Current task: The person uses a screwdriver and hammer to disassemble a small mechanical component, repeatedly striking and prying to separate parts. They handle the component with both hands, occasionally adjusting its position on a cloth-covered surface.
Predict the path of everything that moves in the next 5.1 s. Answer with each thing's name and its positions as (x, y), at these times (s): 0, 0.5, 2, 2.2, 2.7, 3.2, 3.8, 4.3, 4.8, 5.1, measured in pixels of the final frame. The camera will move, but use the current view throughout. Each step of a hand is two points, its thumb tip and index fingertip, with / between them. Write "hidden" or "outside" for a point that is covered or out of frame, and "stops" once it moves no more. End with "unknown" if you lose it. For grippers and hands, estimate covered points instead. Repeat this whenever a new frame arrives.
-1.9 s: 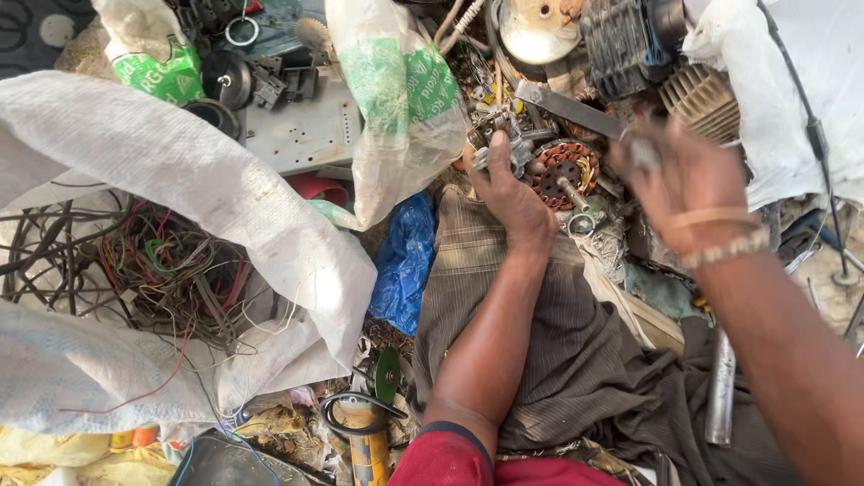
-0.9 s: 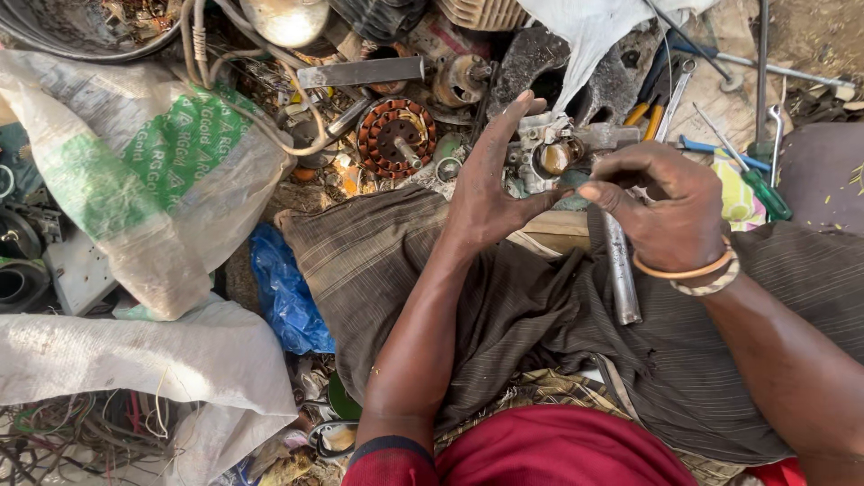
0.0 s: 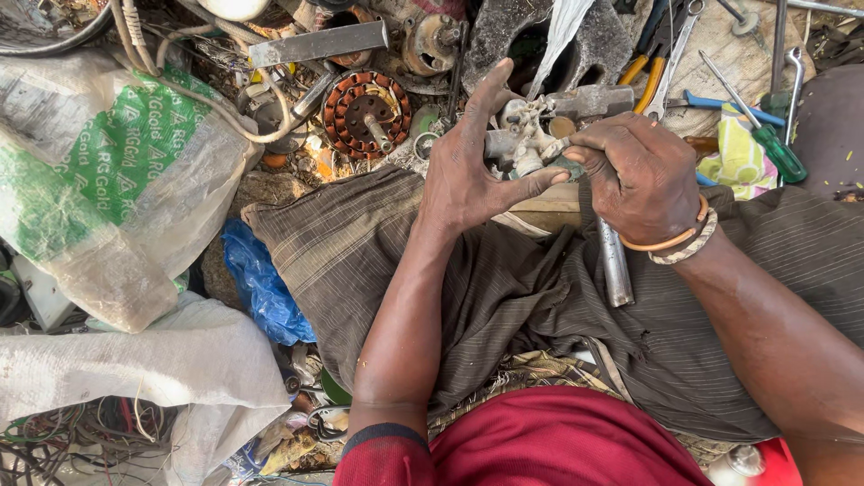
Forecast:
small metal carburetor: (524, 140) (523, 154) (504, 148) (502, 148) (497, 132) (454, 100) (429, 102) (297, 115) (303, 101) (363, 86)
left hand: (567, 184)/(505, 61) (507, 116)/(513, 122) (465, 90)/(537, 120) (465, 92)/(540, 122) (468, 86)/(502, 96) (419, 87)/(448, 59) (393, 81)/(411, 74) (254, 126)/(268, 90) (265, 97)/(279, 64) (320, 83)/(334, 63)
right hand: (572, 150)/(583, 138) (556, 154)/(566, 134) (545, 167)/(553, 140) (543, 165)/(554, 145) (562, 136)/(573, 128) (694, 117)/(692, 114) (633, 149)/(661, 132) (726, 88)/(744, 82) (751, 130)/(784, 110) (740, 143)/(765, 116)

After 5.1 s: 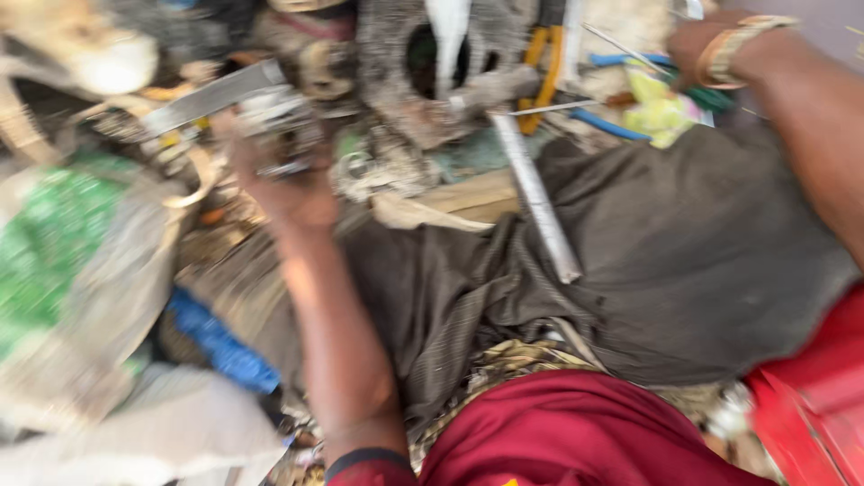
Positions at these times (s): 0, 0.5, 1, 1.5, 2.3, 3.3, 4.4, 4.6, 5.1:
small metal carburetor: (279, 131) (379, 146) (398, 162) (390, 171) (380, 171) (386, 145) (381, 141) (376, 142) (368, 151)
green-handled screwdriver: (671, 74) (663, 67) (424, 171) (455, 205) (458, 169) (481, 262) (477, 269) (476, 256) (477, 255)
left hand: (231, 139)/(249, 115) (331, 128)/(359, 102) (358, 157)/(373, 130) (341, 147)/(384, 118) (313, 145)/(371, 116) (360, 151)/(350, 93) (365, 128)/(362, 114) (356, 131)/(359, 123) (343, 133)/(353, 125)
right hand: (676, 100)/(695, 68) (615, 100)/(620, 94) (384, 232)/(438, 116) (410, 231)/(460, 125) (449, 201)/(462, 158) (497, 291)/(500, 259) (498, 280)/(477, 261) (495, 277)/(485, 251) (515, 274)/(490, 245)

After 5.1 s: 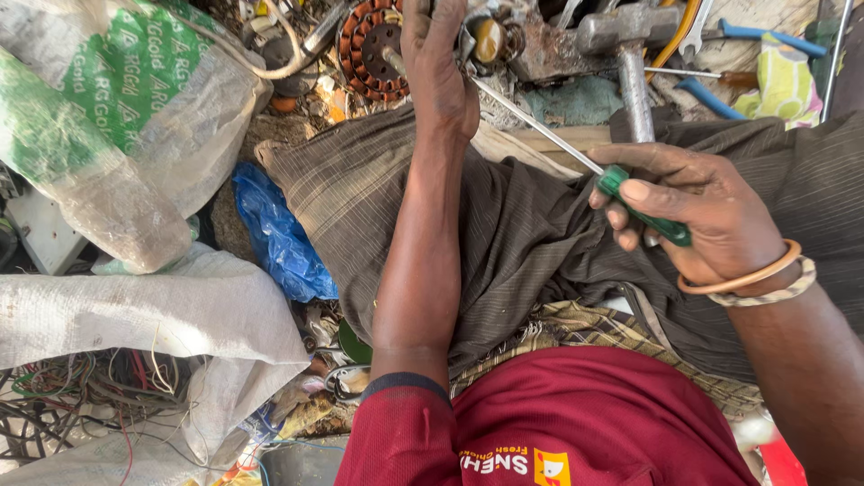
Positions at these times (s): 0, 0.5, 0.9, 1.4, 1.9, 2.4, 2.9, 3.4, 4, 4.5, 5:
small metal carburetor: (475, 34) (485, 43) (481, 34) (480, 33) (488, 30) (485, 33) (485, 37) (494, 38) (497, 43) (488, 32) (486, 5)
green-handled screwdriver: (589, 165) (580, 179) (579, 161) (599, 161) (587, 176) (590, 177) (600, 164) (610, 160) (606, 138) (607, 127) (826, 31)
left hand: (456, 2)/outside outside/(480, 2) outside/(467, 27) outside outside outside (421, 5)/outside (475, 9)/(485, 23) (475, 10)/(486, 21) outside/(465, 6) outside
right hand: (633, 189)/(599, 160) (611, 181)/(577, 184) (588, 179)/(577, 160) (602, 190)/(614, 156) (593, 201)/(602, 166) (596, 206)/(610, 172) (610, 201)/(627, 169) (630, 193)/(628, 154) (630, 174)/(621, 125) (645, 161)/(625, 128) (752, 49)/(787, 26)

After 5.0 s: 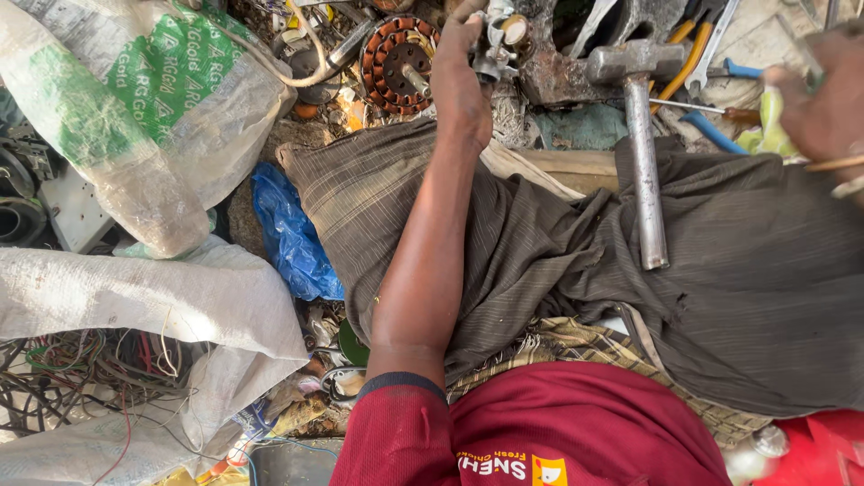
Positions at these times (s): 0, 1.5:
yellow-handled pliers: (693, 38) (710, 39)
right hand: (743, 88)/(778, 68) (697, 51)/(749, 15)

